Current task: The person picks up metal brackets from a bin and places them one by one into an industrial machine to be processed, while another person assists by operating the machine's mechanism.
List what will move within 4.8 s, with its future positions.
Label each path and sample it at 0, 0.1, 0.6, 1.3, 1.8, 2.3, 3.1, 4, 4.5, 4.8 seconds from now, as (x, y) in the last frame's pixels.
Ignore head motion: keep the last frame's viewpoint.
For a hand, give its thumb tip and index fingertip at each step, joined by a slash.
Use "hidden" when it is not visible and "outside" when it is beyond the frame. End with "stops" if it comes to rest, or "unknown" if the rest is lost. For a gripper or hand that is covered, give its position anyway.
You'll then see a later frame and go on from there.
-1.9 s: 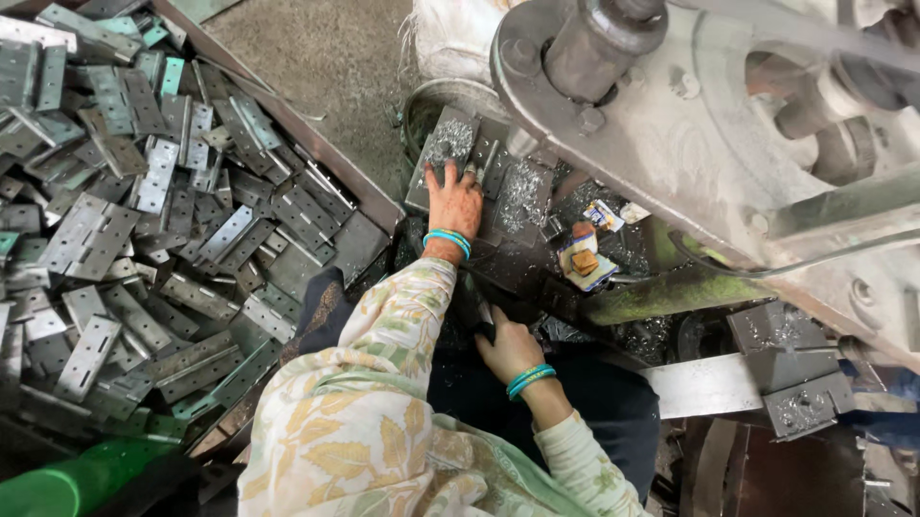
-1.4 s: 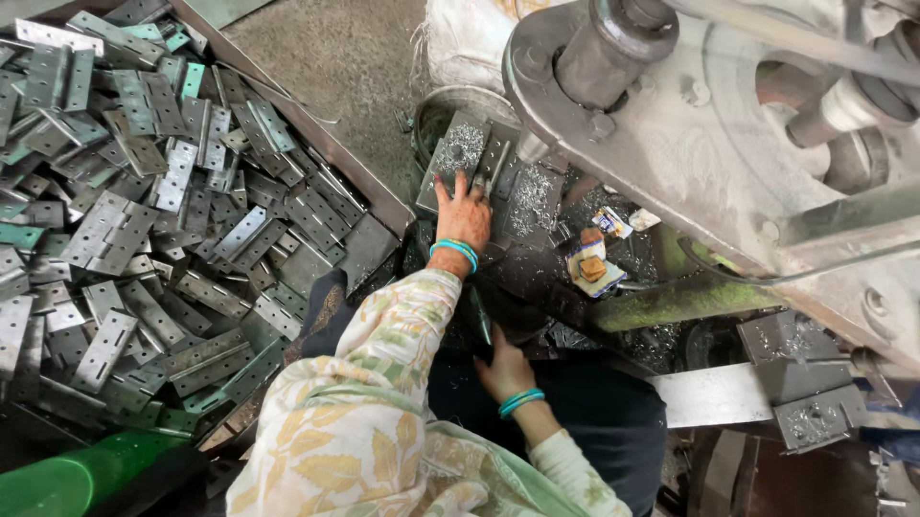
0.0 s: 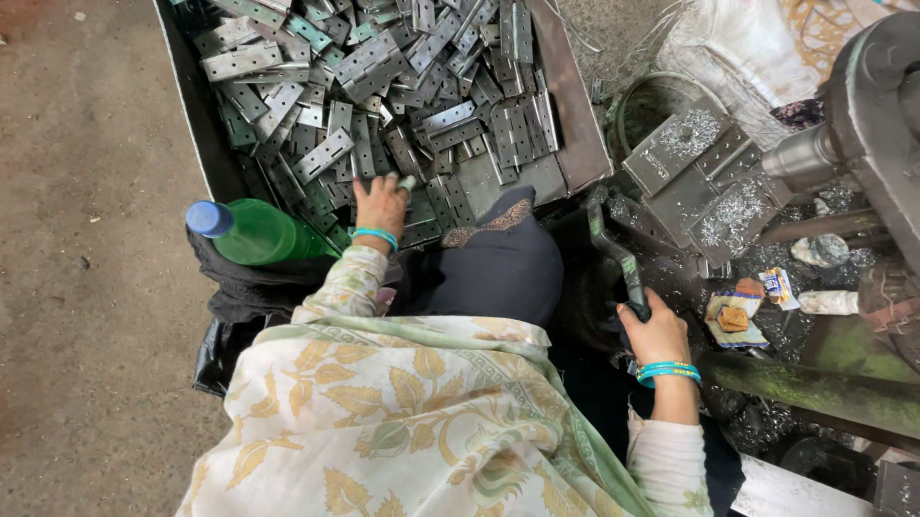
bent metal lever with black grip: (630, 276) (630, 275) (648, 283) (650, 283) (614, 299) (626, 291) (619, 298) (593, 312) (603, 309) (614, 307)
steel hinge bracket: hidden hidden (444, 157) (651, 202) (661, 192) (669, 184) (686, 177) (677, 173) (688, 167) (697, 165)
left hand: (400, 207)/(403, 193) (395, 199)/(401, 189) (432, 171)/(447, 157) (651, 219)/(656, 188) (649, 209)/(650, 198) (653, 211)/(653, 197) (661, 206)/(663, 194) (651, 205)/(651, 196) (658, 193)/(659, 184) (663, 194)/(661, 189)
right hand: (621, 306)/(644, 288) (619, 307)/(643, 286) (613, 309)/(638, 290) (602, 315)/(636, 287) (575, 335)/(613, 305) (589, 322)/(625, 297) (588, 333)/(618, 307) (560, 340)/(595, 319) (569, 338)/(604, 308) (581, 335)/(616, 308)

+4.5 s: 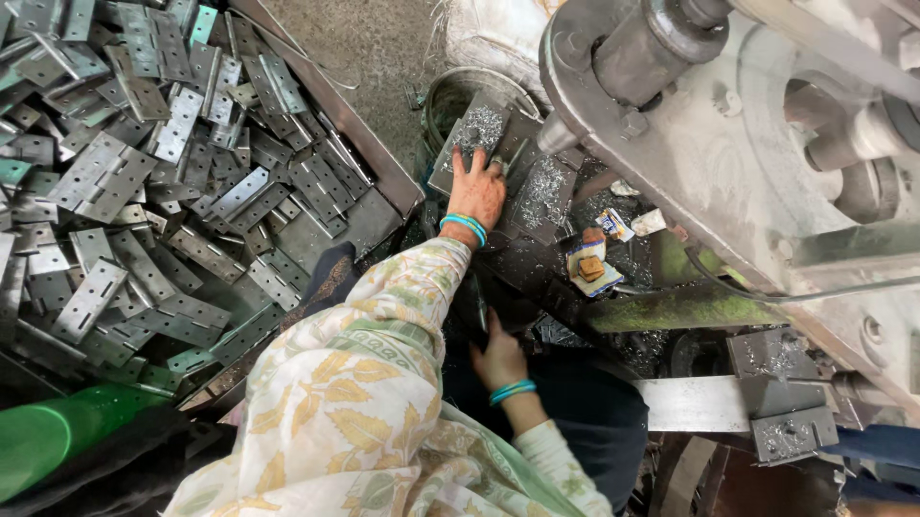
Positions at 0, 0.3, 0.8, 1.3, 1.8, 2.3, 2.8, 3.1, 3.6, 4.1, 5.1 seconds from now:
bent metal lever with black grip: (480, 312) (488, 307) (479, 315) (477, 314) (496, 297) (503, 295) (509, 289) (509, 289) (509, 289) (489, 302) (499, 294)
steel hinge bracket: (510, 157) (517, 152) (520, 149) (523, 144) (521, 153) (501, 189) (524, 215) (538, 190) (510, 169) (510, 163) (517, 158)
left hand: (496, 186)/(494, 178) (500, 186)/(497, 181) (501, 186)/(500, 179) (511, 183)/(509, 168) (505, 192)/(504, 175) (480, 225)/(482, 209) (501, 206)/(495, 192) (491, 189)/(485, 154) (497, 206)/(496, 195) (501, 201)/(495, 188) (504, 195)/(503, 185)
right hand: (470, 343)/(491, 302) (478, 336)/(499, 299) (468, 345)/(490, 313) (462, 351)/(489, 314) (486, 325)/(503, 299) (490, 316)/(507, 288) (532, 255)/(555, 229) (564, 219)/(577, 205) (508, 269)/(523, 242) (481, 335)/(500, 308) (492, 321)/(505, 297)

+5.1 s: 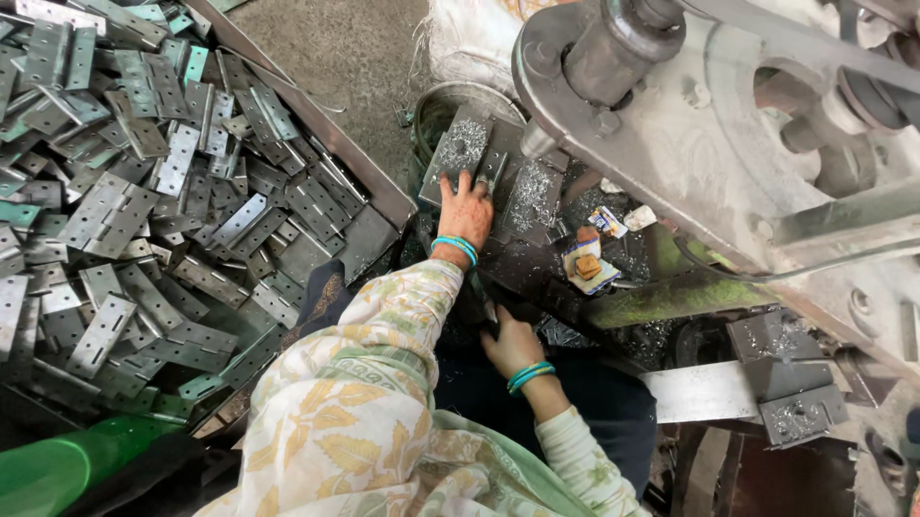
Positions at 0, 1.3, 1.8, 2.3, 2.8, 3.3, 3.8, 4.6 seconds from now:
bent metal lever with black grip: (487, 306) (479, 316) (475, 320) (469, 293) (472, 286) stops
steel hinge bracket: (492, 171) (502, 152) (506, 145) (510, 138) stops
left hand: (484, 208)/(482, 198) (490, 200)/(491, 186) (459, 200)/(459, 181) (267, 332)/(263, 317) (274, 328)/(274, 304) (285, 322)/(285, 293) (269, 287)/(267, 255) (252, 297)/(253, 275)
right hand: (484, 332)/(496, 307) (478, 349)/(493, 319) (478, 346)/(492, 310) (485, 319)/(493, 296) (488, 313)/(494, 290) stops

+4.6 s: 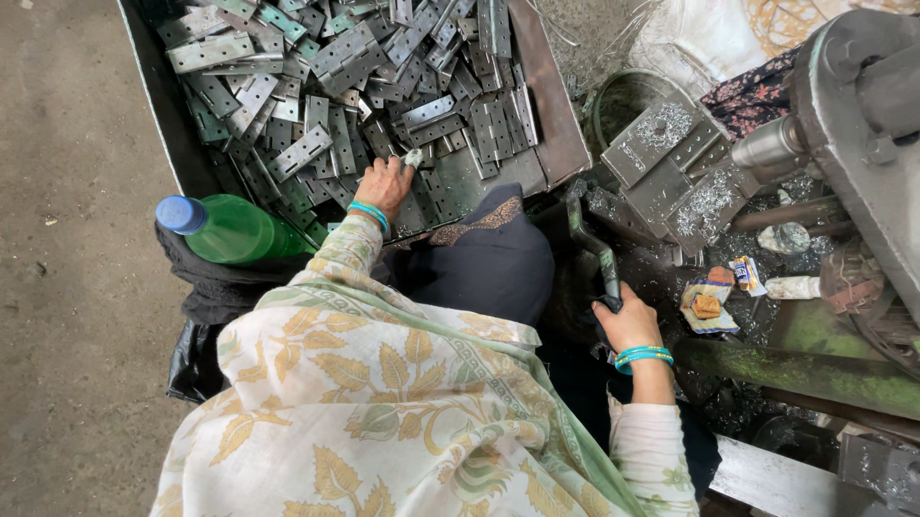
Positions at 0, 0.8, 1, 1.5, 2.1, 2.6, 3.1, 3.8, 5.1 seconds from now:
bent metal lever with black grip: (607, 266) (614, 271) (616, 273) (617, 281) (608, 281) (602, 292) (588, 302) (599, 295) (614, 284)
steel hinge bracket: (408, 205) (409, 173) (451, 158) (657, 180) (653, 184) (681, 173) (685, 174) (695, 157) (659, 193)
left hand: (393, 187)/(404, 169) (404, 188)/(402, 159) (437, 166)/(449, 143) (638, 176)/(659, 155) (635, 208)/(640, 194) (648, 204)/(650, 193) (652, 199)/(655, 188) (654, 194)/(657, 179) (621, 218)/(630, 204)
right hand: (595, 303)/(611, 284) (593, 307)/(613, 290) (588, 309)/(615, 290) (585, 313)/(620, 285) (579, 318)/(612, 292) (572, 326)/(605, 303) (556, 335)/(593, 313) (572, 328)/(604, 302) (584, 315)/(612, 292)

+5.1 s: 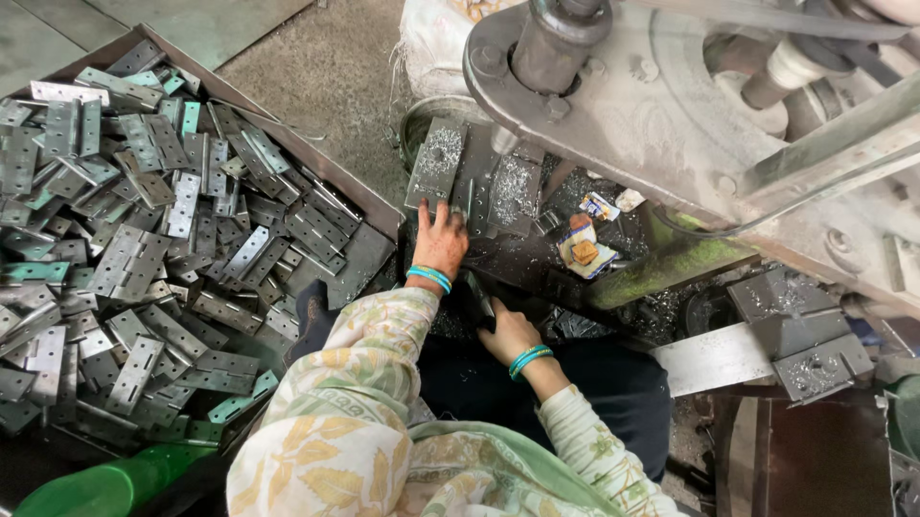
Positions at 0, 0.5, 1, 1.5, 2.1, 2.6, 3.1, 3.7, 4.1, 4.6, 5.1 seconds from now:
bent metal lever with black grip: (480, 296) (480, 302) (480, 302) (477, 319) (469, 331) (467, 324) (470, 314) (469, 309) (454, 300) (464, 299) (464, 302)
steel hinge bracket: (470, 203) (486, 232) (478, 204) (473, 186) (473, 179) (469, 169) (469, 166) (471, 151) stops
steel hinge bracket: hidden hidden hidden hidden hidden hidden hidden hidden hidden (286, 284) (357, 193)
left hand: (458, 236)/(458, 221) (465, 217)/(457, 207) (465, 225)/(467, 199) (465, 222)/(464, 208) (461, 215)/(459, 205) (461, 202)/(459, 190) (462, 208)/(459, 197) (424, 190)/(421, 171) (270, 269)/(263, 253) (287, 314)/(283, 283) (363, 214)/(347, 181)
right hand: (481, 331)/(492, 296) (500, 266)/(521, 234) (482, 247)/(482, 225) (475, 357)/(493, 321) (464, 364)/(483, 327) (467, 365)/(481, 325) (473, 348)/(484, 312) (474, 339)/(485, 306) (466, 334)/(476, 300) (471, 334)/(479, 300) (465, 340)/(479, 304)

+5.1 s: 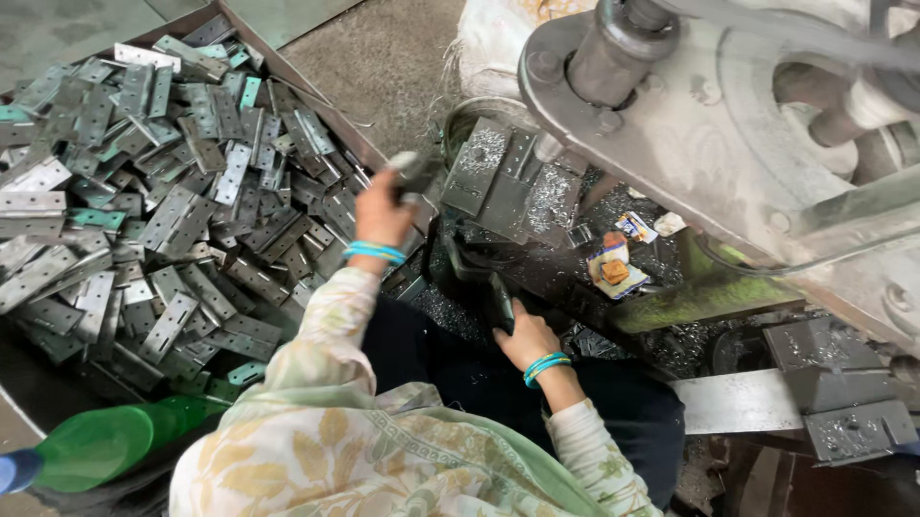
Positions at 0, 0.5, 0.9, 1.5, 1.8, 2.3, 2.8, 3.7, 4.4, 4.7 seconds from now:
bent metal lever with black grip: (500, 294) (507, 295) (499, 318) (499, 317) (505, 314) (496, 317) (492, 327) (507, 295) stops
steel hinge bracket: (413, 175) (509, 203) (511, 192) (521, 176) (523, 168) (520, 156) (523, 159) (501, 202) (548, 212) (516, 192)
left hand: (415, 196)/(404, 163) (501, 227)/(508, 214) (509, 218)/(514, 203) (514, 204)/(515, 193) (511, 199)/(511, 188) (510, 202)/(509, 189) (514, 195)/(512, 181) (489, 240)/(489, 224) (519, 206)/(522, 188) (497, 204)/(504, 174)
right hand: (496, 332)/(514, 299) (501, 333)/(520, 296) (493, 353)/(516, 313) (492, 355)/(514, 315) (498, 351)/(519, 313) (489, 351)/(509, 316) (485, 361)/(506, 326) (500, 324)/(514, 296) (554, 233)/(565, 217) (519, 236)/(519, 216)

